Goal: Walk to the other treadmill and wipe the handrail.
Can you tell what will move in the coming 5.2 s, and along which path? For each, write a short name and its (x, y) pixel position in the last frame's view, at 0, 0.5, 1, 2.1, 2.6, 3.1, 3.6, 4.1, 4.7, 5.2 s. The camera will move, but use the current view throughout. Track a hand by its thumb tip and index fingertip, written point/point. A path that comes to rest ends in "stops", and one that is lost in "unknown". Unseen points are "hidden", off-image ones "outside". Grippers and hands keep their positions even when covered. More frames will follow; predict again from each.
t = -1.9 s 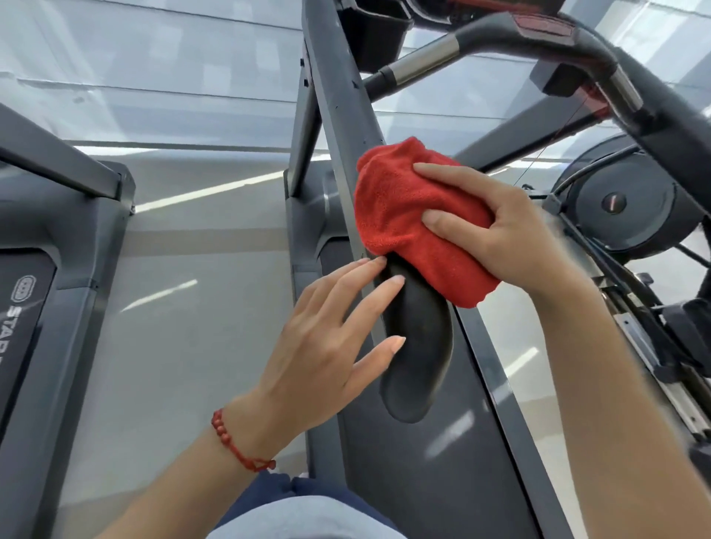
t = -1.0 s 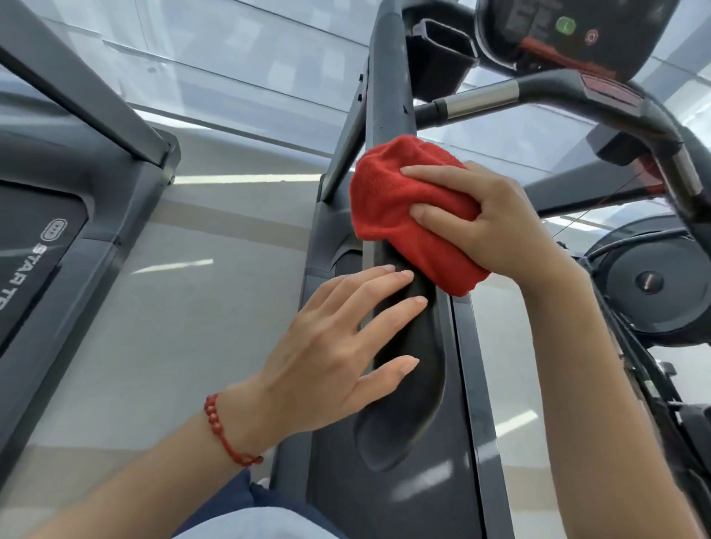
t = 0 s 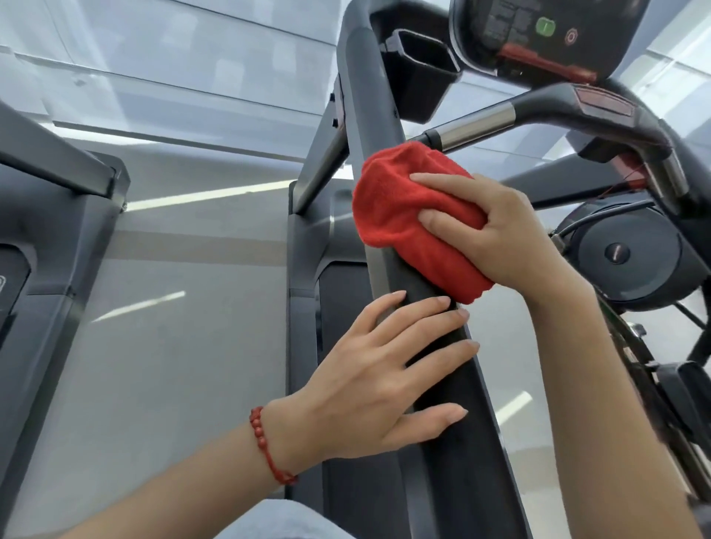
red cleaning cloth: (420, 218) (414, 185) (409, 148) (392, 95) (377, 75) (367, 62) (366, 44) (364, 34) (400, 36) (404, 47)
left hand: (462, 382)/(462, 334) (438, 323)/(447, 290) (435, 261)/(436, 242) (403, 182)/(412, 174) (395, 167)/(406, 162) (388, 152)/(400, 142) (384, 122)/(394, 123) (378, 98)/(387, 98) (378, 73)/(386, 74) (376, 67)/(382, 70)
right hand: (419, 213)/(408, 173) (410, 181)/(408, 143) (405, 140)/(401, 109) (382, 85)/(382, 60) (369, 73)/(363, 49) (359, 61)/(353, 40) (359, 47)/(353, 25) (358, 34)/(353, 15) (400, 32)/(401, 9) (401, 40)/(404, 21)

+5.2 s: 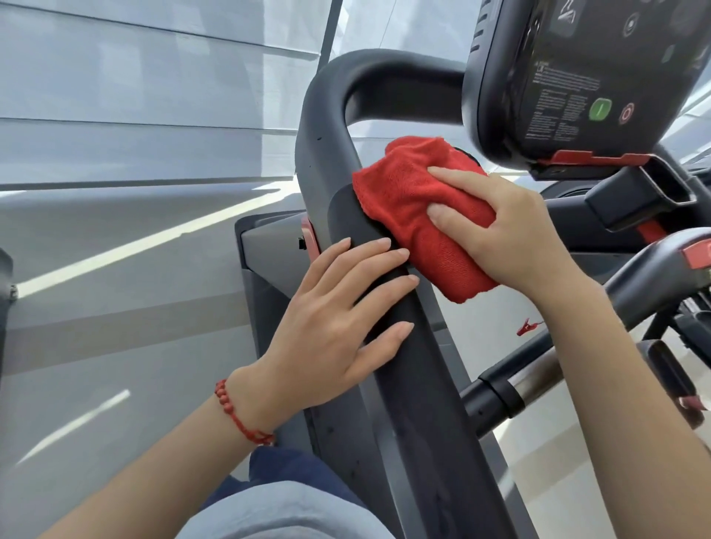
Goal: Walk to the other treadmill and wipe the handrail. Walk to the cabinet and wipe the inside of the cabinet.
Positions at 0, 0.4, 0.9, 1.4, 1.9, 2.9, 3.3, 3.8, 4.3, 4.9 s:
red cleaning cloth: (431, 213) (477, 231) (496, 224) (492, 205) (492, 230) (314, 359) (268, 497) outside outside outside
left hand: (407, 303)/(405, 275) (412, 295)/(410, 268) (422, 271)/(414, 255) (412, 271)/(412, 261) (410, 275)/(410, 253) (194, 343)/(235, 295) (187, 415)/(230, 361) outside/(270, 513) outside outside
right hand: (426, 206)/(423, 165) (474, 221)/(476, 184) (495, 209)/(494, 174) (492, 185)/(492, 155) (494, 215)/(497, 179) (310, 337)/(353, 280) (275, 487)/(332, 442) outside outside outside

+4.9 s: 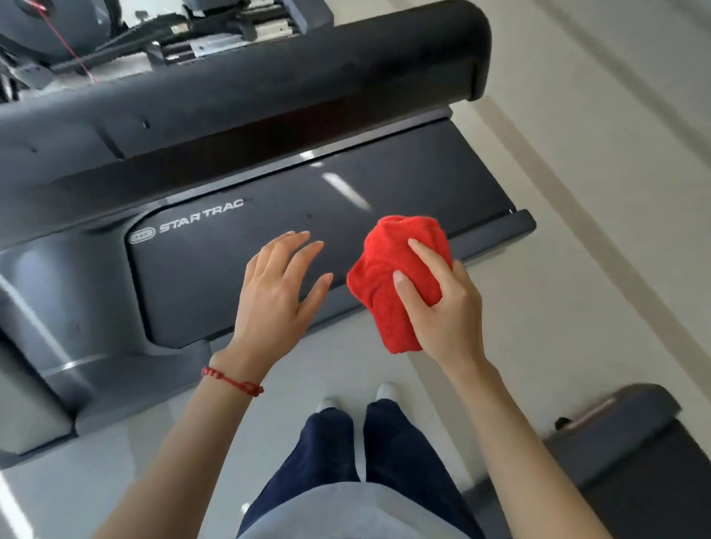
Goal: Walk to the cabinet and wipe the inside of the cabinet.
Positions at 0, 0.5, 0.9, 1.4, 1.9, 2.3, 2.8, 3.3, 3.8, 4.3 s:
red cleaning cloth: (400, 280) (542, 348) (652, 394) (691, 332) outside outside outside outside outside outside
left hand: (326, 272)/(316, 248) (478, 318)/(465, 294) (566, 344)/(570, 318) (624, 267)/(629, 249) (693, 235)/(700, 221) outside outside outside outside outside
right hand: (398, 273)/(410, 240) (544, 339)/(564, 315) (657, 383)/(683, 371) (699, 324)/outside outside outside outside outside outside outside

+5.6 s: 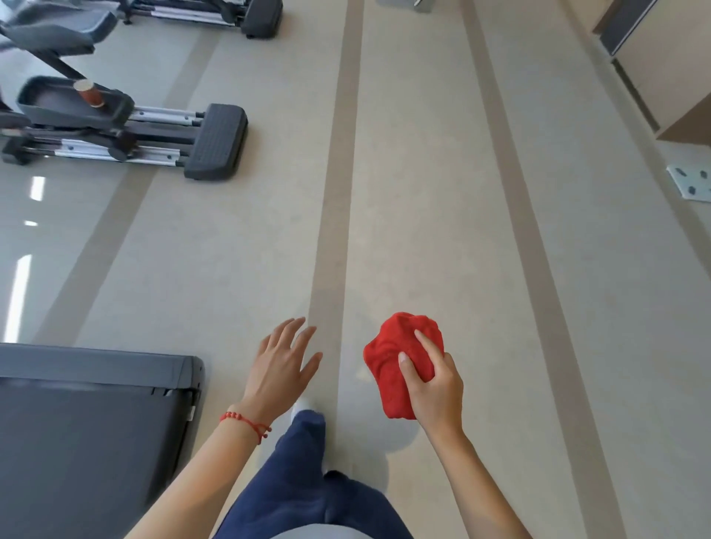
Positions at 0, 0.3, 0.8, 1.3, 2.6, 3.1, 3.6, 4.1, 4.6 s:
red cleaning cloth: (403, 362) (391, 271) (368, 157) (374, 80) outside outside outside outside outside
left hand: (318, 356)/(309, 331) (325, 260)/(315, 247) (317, 134)/(307, 141) (330, 82)/(322, 74) outside outside outside outside outside
right hand: (402, 351)/(415, 327) (390, 260)/(402, 242) (368, 147)/(378, 135) (374, 73)/(380, 64) outside outside outside outside outside

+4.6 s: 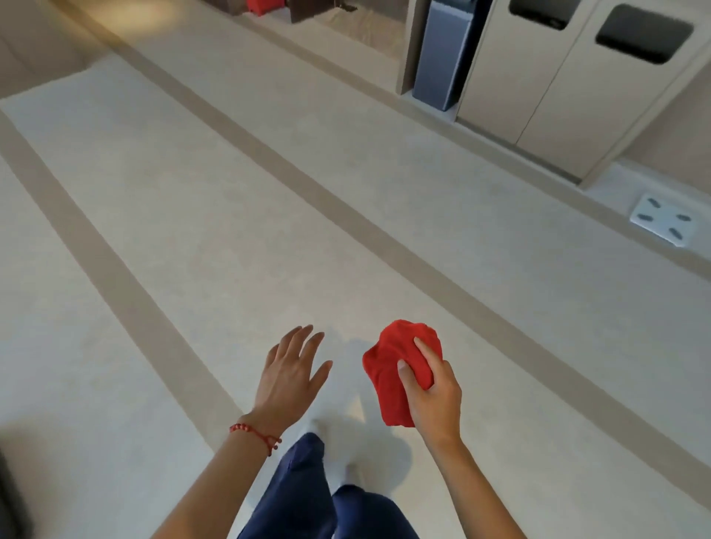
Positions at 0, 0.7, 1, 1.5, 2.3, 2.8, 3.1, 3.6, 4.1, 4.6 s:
red cleaning cloth: (402, 370) (443, 263) (480, 224) (543, 148) (567, 60) (612, 39) (630, 27) outside outside outside
left hand: (330, 357)/(319, 332) (396, 216)/(383, 229) (437, 184)/(420, 200) (501, 115)/(480, 135) (539, 42)/(519, 65) (588, 13)/(568, 35) (606, 2)/(587, 24) outside outside outside
right hand: (400, 360)/(413, 335) (447, 258)/(468, 244) (483, 220)/(502, 206) (545, 144)/(562, 132) (570, 59)/(586, 47) (616, 35)/(629, 30) (634, 23)/(646, 18) outside outside outside

